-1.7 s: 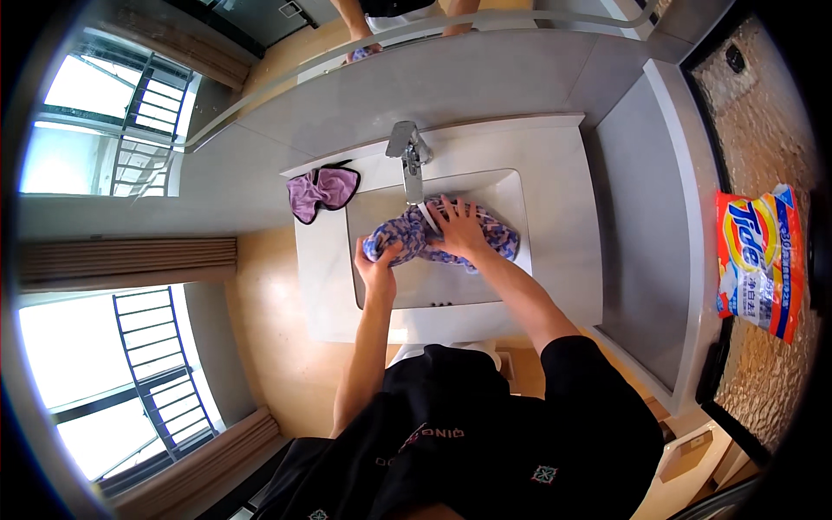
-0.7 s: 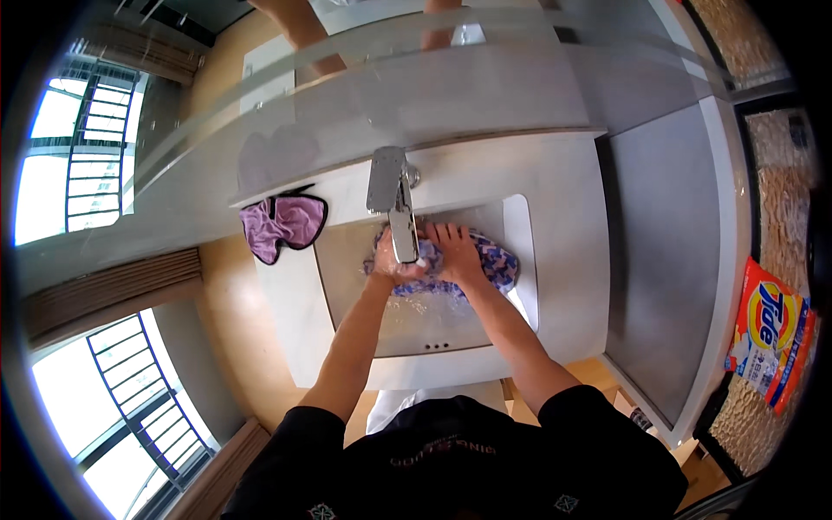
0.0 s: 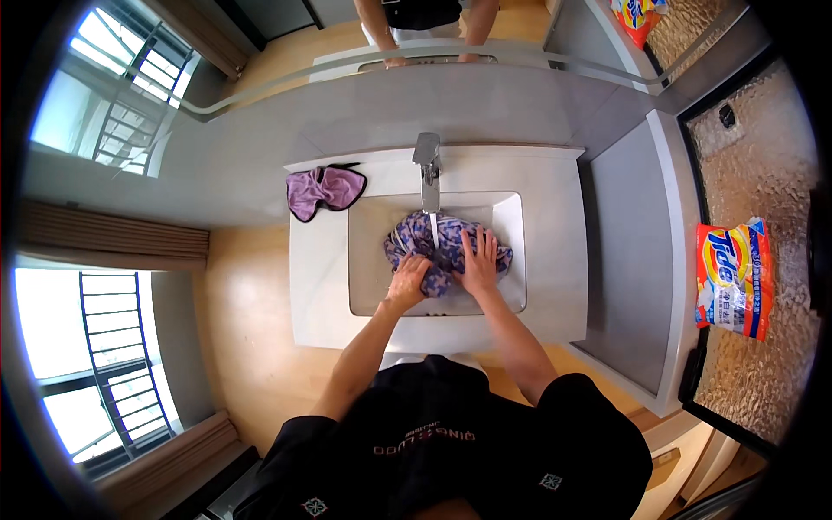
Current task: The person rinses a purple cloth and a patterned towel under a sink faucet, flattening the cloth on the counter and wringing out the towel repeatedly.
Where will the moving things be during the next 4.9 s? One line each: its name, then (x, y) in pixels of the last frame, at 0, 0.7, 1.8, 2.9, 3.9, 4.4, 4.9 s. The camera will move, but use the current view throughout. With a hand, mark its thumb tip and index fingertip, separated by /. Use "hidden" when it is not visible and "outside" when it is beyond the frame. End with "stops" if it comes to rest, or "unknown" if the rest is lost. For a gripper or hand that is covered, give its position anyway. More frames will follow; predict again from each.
blue and pink patterned towel: (442, 250) (429, 246) (432, 246) (468, 256) (467, 244) (416, 218) (375, 229)
left hand: (433, 291)/(430, 265) (450, 263)/(392, 199) (439, 241)/(410, 204) (446, 198)/(489, 215) (494, 277)/(476, 253) (455, 256)/(442, 229) (434, 296)/(436, 248)
right hand: (455, 273)/(464, 230) (423, 271)/(433, 228) (413, 258)/(461, 220) (471, 288)/(455, 269) (479, 234)/(500, 224) (432, 302)/(488, 263) (424, 271)/(431, 229)

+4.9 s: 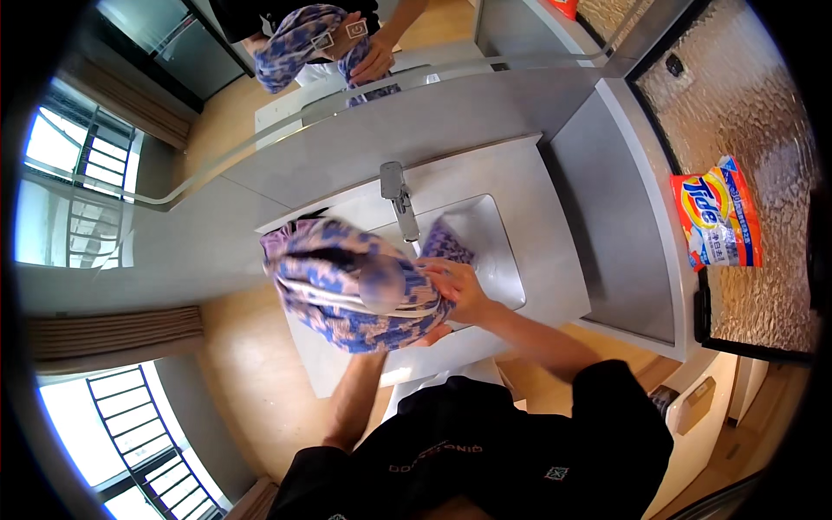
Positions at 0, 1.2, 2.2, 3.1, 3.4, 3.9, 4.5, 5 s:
blue and pink patterned towel: (364, 279) (359, 287) (376, 328) (408, 328) (381, 329) (403, 319) (414, 325) (400, 341)
left hand: (440, 328)/(429, 285) (315, 283)/(311, 257) (416, 373)/(387, 332) (439, 352)/(427, 324) (343, 357)/(342, 352) (369, 340)/(376, 356) (426, 320)/(456, 328) (454, 326)/(439, 317)
right hand: (421, 303)/(416, 261) (428, 252)/(402, 269) (471, 257)/(433, 260) (434, 268)/(426, 262) (448, 270)/(452, 253) (457, 289)/(454, 254) (479, 275)/(477, 254) (453, 276)/(457, 254)

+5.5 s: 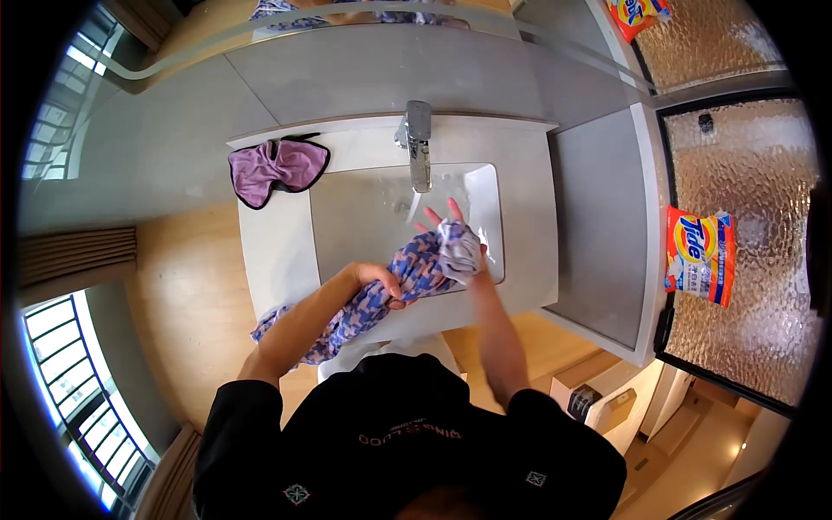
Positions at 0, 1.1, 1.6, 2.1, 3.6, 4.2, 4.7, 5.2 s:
blue and pink patterned towel: (377, 292) (359, 308) (358, 297) (355, 289) (359, 275) (350, 302) (351, 307) (351, 300)
left hand: (396, 298)/(413, 304) (419, 305)/(405, 291) (421, 297)/(405, 282) (415, 271)/(396, 256) (390, 283)/(363, 259) (358, 255)/(362, 280) (385, 291)/(401, 306) (374, 301)/(359, 282)
right hand: (486, 251)/(453, 203) (410, 225)/(406, 210) (404, 221)/(409, 212) (431, 215)/(429, 198) (427, 238)/(433, 217) (383, 289)/(368, 264) (410, 274)/(393, 251) (387, 283)/(386, 267)

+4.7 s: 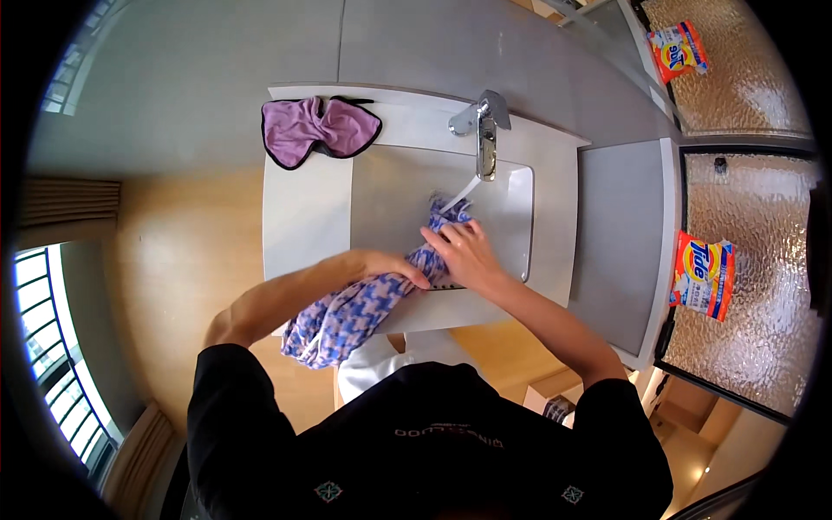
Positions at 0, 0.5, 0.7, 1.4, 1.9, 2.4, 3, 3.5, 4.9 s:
blue and pink patterned towel: (377, 292) (369, 286) (380, 277) (326, 287) (339, 273) (349, 278) (351, 284) (346, 280) (370, 257)
left hand: (424, 277)/(431, 294) (398, 288)/(380, 267) (404, 295)/(383, 273) (326, 331)/(299, 294) (399, 313)/(389, 269) (389, 311)/(395, 278) (392, 309)/(397, 272) (388, 304)/(384, 276) (417, 255)/(416, 221)
right hand: (439, 263)/(427, 236) (409, 270)/(409, 254) (419, 281)/(415, 241) (364, 303)/(361, 265) (417, 308)/(426, 268) (463, 184)/(484, 140) (435, 294)/(432, 238) (423, 288)/(400, 253) (449, 200)/(437, 183)

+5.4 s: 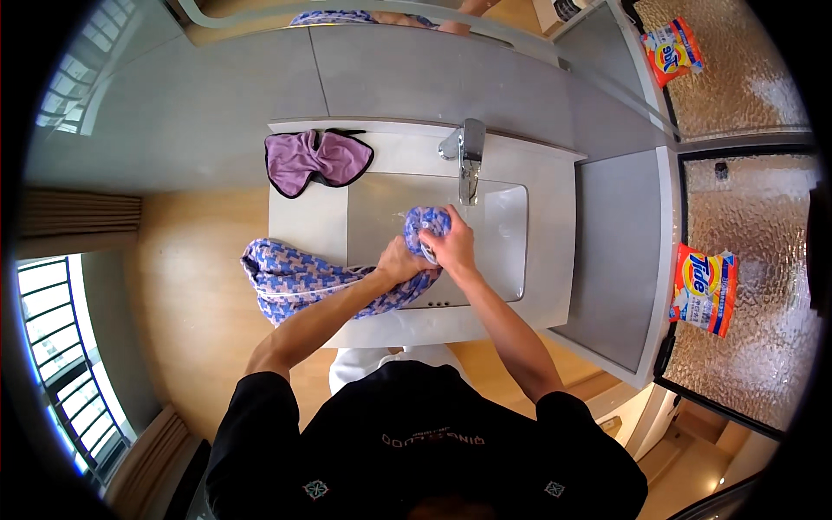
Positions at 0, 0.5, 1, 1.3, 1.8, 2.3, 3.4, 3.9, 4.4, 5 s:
blue and pink patterned towel: (351, 279) (364, 276) (363, 287) (344, 287) (358, 285) (389, 290) (354, 282) (377, 288) (358, 289) (362, 278)
left hand: (438, 271)/(424, 255) (408, 270)/(430, 277) (431, 308)/(436, 279) (428, 272)/(417, 251) (426, 294)/(418, 271) (429, 207)/(438, 235) (452, 258)/(443, 254) (460, 286)/(449, 290) (457, 279)/(445, 277) (436, 267)/(425, 264)
right hand: (418, 233)/(437, 212) (465, 247)/(437, 210) (434, 243)/(434, 240) (402, 229)/(413, 224) (429, 265)/(442, 223) (491, 224)/(463, 219) (452, 220)/(468, 207) (473, 268)/(488, 249) (459, 251)/(456, 246) (438, 264)/(436, 251)

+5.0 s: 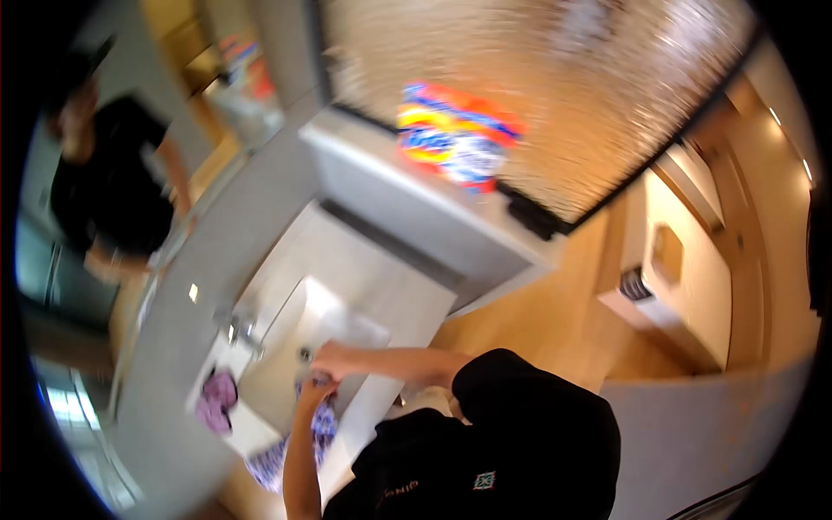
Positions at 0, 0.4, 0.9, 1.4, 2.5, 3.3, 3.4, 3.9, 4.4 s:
blue and pink patterned towel: (306, 435) (303, 423) (303, 439) (295, 444) (292, 455) (276, 475) (267, 481) outside (239, 507)
left hand: (335, 382)/(333, 386) (297, 410)/(306, 412) (280, 427)/(307, 422) (307, 403)/(296, 397) (306, 442)/(312, 418) (299, 465)/(293, 426) (282, 470)/(268, 437) (243, 518)/outside (235, 508)/(222, 466)
right hand: (336, 378)/(325, 374) (321, 386)/(305, 367) (289, 411)/(285, 404) (324, 400)/(326, 394) (288, 406)/(295, 406) (270, 468)/(258, 446) (260, 468)/(250, 443) outside outside/(239, 499)

